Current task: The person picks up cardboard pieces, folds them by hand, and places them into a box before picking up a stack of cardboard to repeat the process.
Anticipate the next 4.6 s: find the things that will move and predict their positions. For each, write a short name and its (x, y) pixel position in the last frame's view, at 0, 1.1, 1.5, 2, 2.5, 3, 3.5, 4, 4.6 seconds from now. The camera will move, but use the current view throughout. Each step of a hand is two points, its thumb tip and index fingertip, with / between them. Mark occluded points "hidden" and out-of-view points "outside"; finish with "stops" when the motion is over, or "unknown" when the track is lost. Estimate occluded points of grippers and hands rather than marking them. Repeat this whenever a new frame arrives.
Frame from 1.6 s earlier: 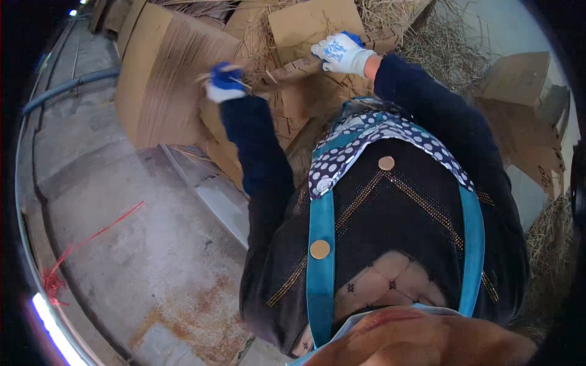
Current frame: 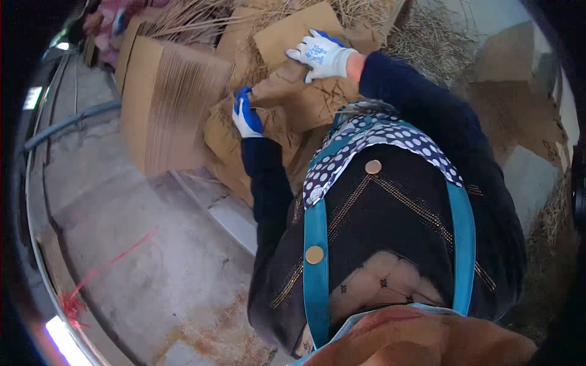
bundle of slotted cardboard dividers: (307, 71) (334, 43) outside hidden hidden hidden hidden hidden hidden
bundle of slotted cardboard dividers: (224, 142) (224, 142) (224, 142) (224, 142) (224, 142) (224, 142) (224, 142) (224, 142) (222, 179)
left hand: (247, 98)/(244, 89) (296, 72)/(282, 52) (382, 3)/outside (409, 43)/(412, 40) (442, 37)/(437, 34) (435, 47)/(429, 40) (399, 50)/(394, 44) (257, 108)/(249, 103) (216, 184)/(214, 184)
right hand: (310, 74)/(298, 50) (360, 55)/(377, 23) (414, 64)/(414, 49) unknown

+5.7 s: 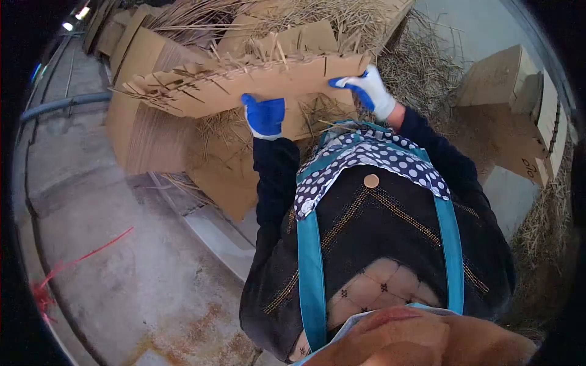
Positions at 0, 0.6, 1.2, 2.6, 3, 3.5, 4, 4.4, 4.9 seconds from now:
bundle of slotted cardboard dividers: (256, 84) (297, 89) (282, 97) (267, 105) (270, 105) (275, 100) (276, 101) (276, 100) (287, 97)
left hand: (240, 101)/(252, 81) (225, 114)/(212, 108) (228, 123)/(224, 113) (221, 114)/(220, 107) (151, 128)/(161, 116) (243, 110)/(233, 94) (265, 105)/(259, 87) (225, 82)/(213, 68) (270, 105)/(258, 83)
right hand: (341, 81)/(335, 70) (362, 76)/(357, 64) (343, 78)/(344, 64) (289, 90)/(279, 83) (287, 94)/(278, 89) (287, 91)/(278, 85) (286, 92)/(278, 85) (284, 85)/(265, 71) (366, 68)/(389, 37)

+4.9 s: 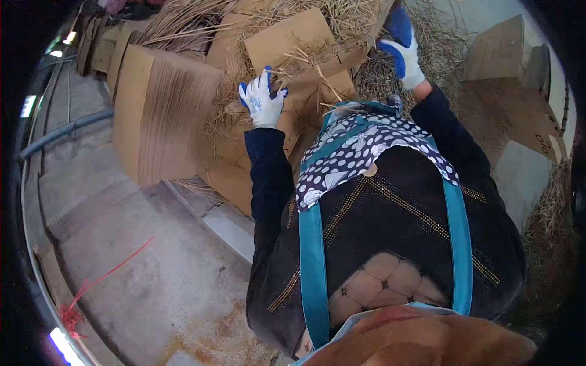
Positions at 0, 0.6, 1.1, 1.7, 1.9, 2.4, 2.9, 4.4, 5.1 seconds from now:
bundle of slotted cardboard dividers: (302, 81) (297, 88) (297, 82) (299, 76) (300, 80) (291, 75) (292, 84) (287, 77) (278, 86)
left hand: (285, 91)/(270, 71) (288, 88)/(274, 73) (279, 72)/(278, 70) (306, 87)/(285, 58) (305, 81)/(290, 66) (303, 81)/(282, 62) (301, 85)/(285, 74) (266, 97)/(229, 87) (310, 84)/(297, 55)
right hand: (375, 44)/(391, 12) (337, 55)/(330, 19) (328, 67)/(314, 56) (334, 63)/(318, 43) (367, 50)/(373, 14) (334, 69)/(339, 33) (332, 60)/(324, 41) (339, 55)/(335, 47) (332, 53)/(329, 41)

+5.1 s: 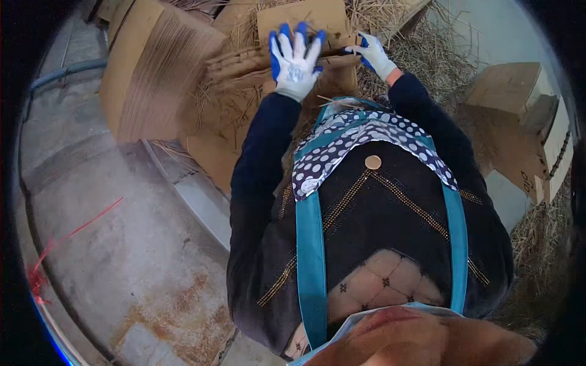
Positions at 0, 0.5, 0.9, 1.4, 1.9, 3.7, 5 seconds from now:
bundle of slotted cardboard dividers: (284, 64) (298, 58) (295, 59) (301, 55) (309, 52) (306, 53) (304, 55)
left hand: (319, 71)/(315, 39) (332, 60)/(312, 29) (220, 72)/(199, 74) (218, 77)/(226, 71) (243, 64)/(218, 55) (304, 63)/(290, 49) (304, 62)/(289, 47)
right hand: (347, 46)/(347, 33) (386, 48)/(383, 30) (361, 57)/(361, 43) (359, 51)/(365, 23) (359, 54)/(358, 35) outside outside

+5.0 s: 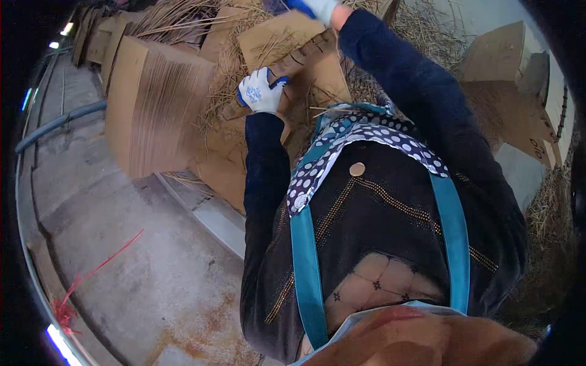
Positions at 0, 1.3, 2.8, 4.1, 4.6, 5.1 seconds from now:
left hand: (284, 80)/(267, 70) (308, 62)/(297, 47) (320, 57)/(313, 44) (323, 56)/(315, 45) (327, 56)/(316, 43) (326, 53)/(314, 40)
right hand: outside (332, 50)/(317, 23) (327, 51)/(322, 63) (328, 55)/(327, 68) (337, 77)/(339, 72) (349, 87)/(352, 78)

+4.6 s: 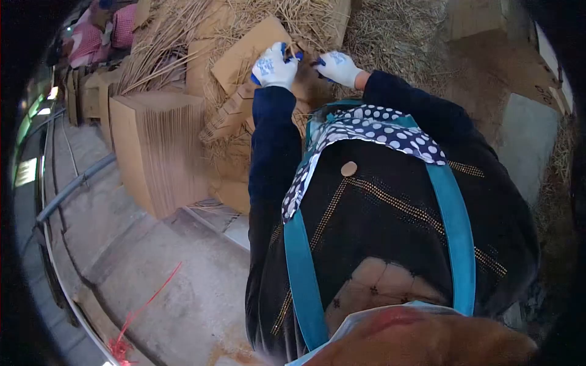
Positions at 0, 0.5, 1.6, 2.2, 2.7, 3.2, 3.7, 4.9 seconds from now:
bundle of slotted cardboard dividers: (256, 91) (256, 88) (255, 94) (259, 90) (255, 91) (276, 70) hidden hidden
left hand: (296, 57)/(282, 48) (294, 54)/(278, 46) (295, 63)/(252, 35) (296, 62)/(255, 35) (296, 60)/(274, 37) (292, 70)/(277, 49) (321, 41)/outside (246, 125)/(229, 133)
right hand: (314, 73)/(315, 67) (329, 79)/(330, 69) (279, 44)/(278, 40) (282, 23)/(276, 21) (308, 56)/(284, 22) (304, 77)/(284, 43) (506, 44)/(499, 31) (457, 35)/(454, 36)

